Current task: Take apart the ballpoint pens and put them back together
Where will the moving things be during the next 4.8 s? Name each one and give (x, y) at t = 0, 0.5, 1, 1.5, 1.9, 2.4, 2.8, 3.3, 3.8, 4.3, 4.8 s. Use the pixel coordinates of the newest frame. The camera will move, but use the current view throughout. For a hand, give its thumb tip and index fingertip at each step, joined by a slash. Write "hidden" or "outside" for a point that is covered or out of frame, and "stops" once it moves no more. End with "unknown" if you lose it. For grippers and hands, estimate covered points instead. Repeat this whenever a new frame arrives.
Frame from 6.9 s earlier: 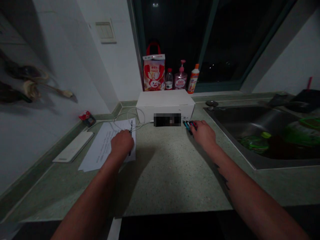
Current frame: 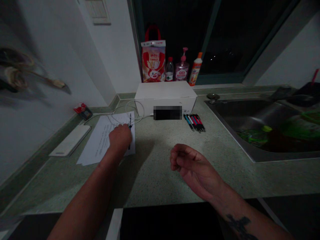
blue ballpoint pen (barrel): hidden (132, 128) (162, 136) (164, 133) (165, 134) (167, 135) (166, 137) (165, 136) (171, 133) (176, 126) (167, 133)
black pen grip section: hidden hidden hidden hidden hidden hidden hidden hidden (158, 134) (156, 135) (162, 144)
thin white ink refill: hidden hidden hidden hidden hidden hidden hidden hidden (164, 134) (163, 129) (170, 144)
left hand: (125, 130)/(125, 131) (127, 131)/(128, 131) (158, 138)/(161, 137) (157, 136)/(160, 135) (158, 136)/(160, 140) (160, 137)/(160, 139) (159, 135)/(158, 143) (159, 135)/(158, 142) (157, 133)/(157, 139) (157, 137)/(158, 137) (161, 132)/(162, 132)
right hand: (177, 161)/(175, 150) (163, 147)/(160, 145) (164, 138)/(161, 133) (168, 134)/(165, 136) (169, 135)/(165, 135) (167, 137)/(165, 137) (166, 138)/(165, 137) (166, 138)/(164, 138) (170, 134)/(168, 132) (175, 126)/(171, 123) (167, 135)/(164, 133)

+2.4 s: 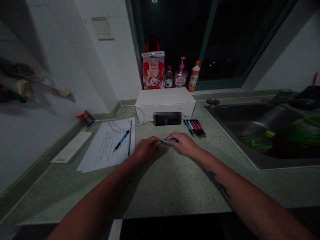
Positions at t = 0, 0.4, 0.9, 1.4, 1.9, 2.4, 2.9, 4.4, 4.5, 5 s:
blue ballpoint pen (barrel): (167, 141) (166, 142) (165, 142) (170, 138) (175, 131) (167, 139) stops
black pen grip section: hidden hidden hidden (158, 141) (156, 141) (162, 150) (162, 150) (162, 150) (162, 150) (160, 147)
thin white ink refill: hidden hidden hidden (164, 140) (163, 135) (170, 150) (170, 150) (170, 150) (170, 150) (167, 148)
left hand: (160, 143)/(161, 145) (159, 141)/(159, 149) (159, 141)/(158, 149) (157, 139)/(157, 145) (157, 143)/(158, 143) (161, 138)/(162, 138) (162, 141)/(164, 140) (156, 143)/(160, 141) (156, 142)/(160, 142) (161, 149)/(164, 149)
right hand: (167, 143)/(166, 143) (166, 144)/(165, 143) (166, 144)/(165, 144) (170, 140)/(169, 138) (176, 132)/(171, 129) (167, 141)/(164, 138) (167, 139)/(167, 137) (171, 141)/(169, 141) (170, 145)/(169, 146) (172, 148)/(171, 149)

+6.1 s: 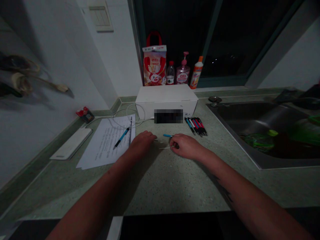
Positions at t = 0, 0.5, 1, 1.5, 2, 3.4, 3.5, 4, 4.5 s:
black pen grip section: (175, 145) (167, 144) (166, 139) (167, 139) (169, 139) (164, 156) (165, 157) (165, 155) (167, 139)
left hand: (151, 141)/(156, 139) (163, 144)/(165, 136) (161, 139)/(164, 138) (161, 141)/(163, 144) (161, 141)/(163, 142) (148, 139)/(153, 139) (146, 139)/(151, 138) (150, 138)/(152, 139) (161, 140)/(161, 138)
right hand: (173, 147)/(172, 147) (164, 147)/(160, 143) (168, 140)/(167, 140) (167, 140)/(164, 140) (166, 140)/(165, 141) (164, 156)/(163, 152) (164, 154)/(164, 152) (164, 157)/(165, 155) (167, 142)/(166, 140)

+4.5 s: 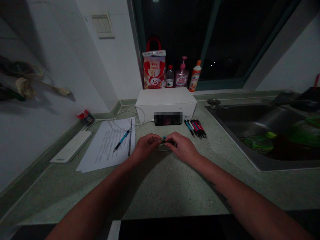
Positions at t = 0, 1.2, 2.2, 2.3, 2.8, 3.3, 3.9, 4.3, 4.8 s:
black pen grip section: (167, 141) (168, 141) (166, 141) (166, 140) (171, 155) (171, 159) stops
thin white ink refill: (165, 151) (165, 151) (165, 151) (165, 151) (164, 151) (164, 151) (164, 143) (164, 144) (165, 148)
left hand: (160, 142)/(160, 141) (162, 143)/(161, 142) (161, 142)/(160, 141) (161, 142)/(161, 141) (166, 155)/(167, 153) (155, 143)/(157, 143) (156, 141)/(158, 143) (157, 143)/(160, 145) (161, 150)/(164, 151)
right hand: (167, 144)/(166, 142) (166, 143)/(166, 141) (166, 142)/(166, 142) (166, 142)/(166, 142) (169, 145)/(169, 146) (172, 151)/(171, 152) (173, 145)/(172, 146) (172, 145)/(171, 146) (169, 146)/(169, 146)

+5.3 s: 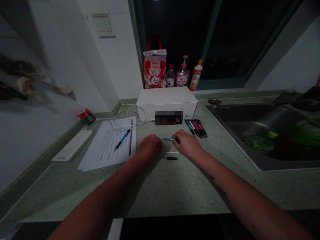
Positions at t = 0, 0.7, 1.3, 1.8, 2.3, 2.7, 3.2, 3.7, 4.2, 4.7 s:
blue ballpoint pen (barrel): (170, 139) (168, 141) (167, 142) (166, 142) (164, 140) (164, 139) (164, 139) (175, 131) stops
thin white ink refill: (170, 153) (170, 153) (170, 153) (170, 153) (170, 153) (170, 153) (170, 153) (170, 155) (168, 143) (162, 131)
left hand: (159, 143)/(161, 146) (155, 143)/(157, 144) (153, 148)/(156, 148) (155, 145)/(156, 148) (157, 137)/(156, 138) (157, 136)/(156, 137) (158, 137)/(158, 135) (161, 159)/(161, 158) (157, 142)/(161, 143) (151, 134)/(156, 132)
right hand: (174, 140)/(175, 140) (173, 142)/(173, 142) (172, 143)/(172, 143) (171, 144)/(171, 144) (170, 142)/(169, 142) (170, 142)/(166, 140) (170, 143)/(167, 141) (175, 137)/(174, 134) stops

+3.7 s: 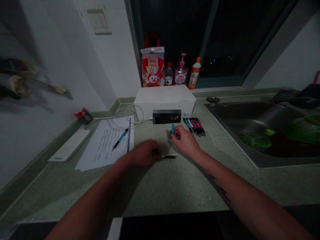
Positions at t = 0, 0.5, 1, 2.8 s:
thin white ink refill: (167, 155) (166, 142) (159, 131) (171, 122)
left hand: (159, 158)/(160, 157) (155, 141)/(159, 142) (149, 133)/(154, 132) unknown

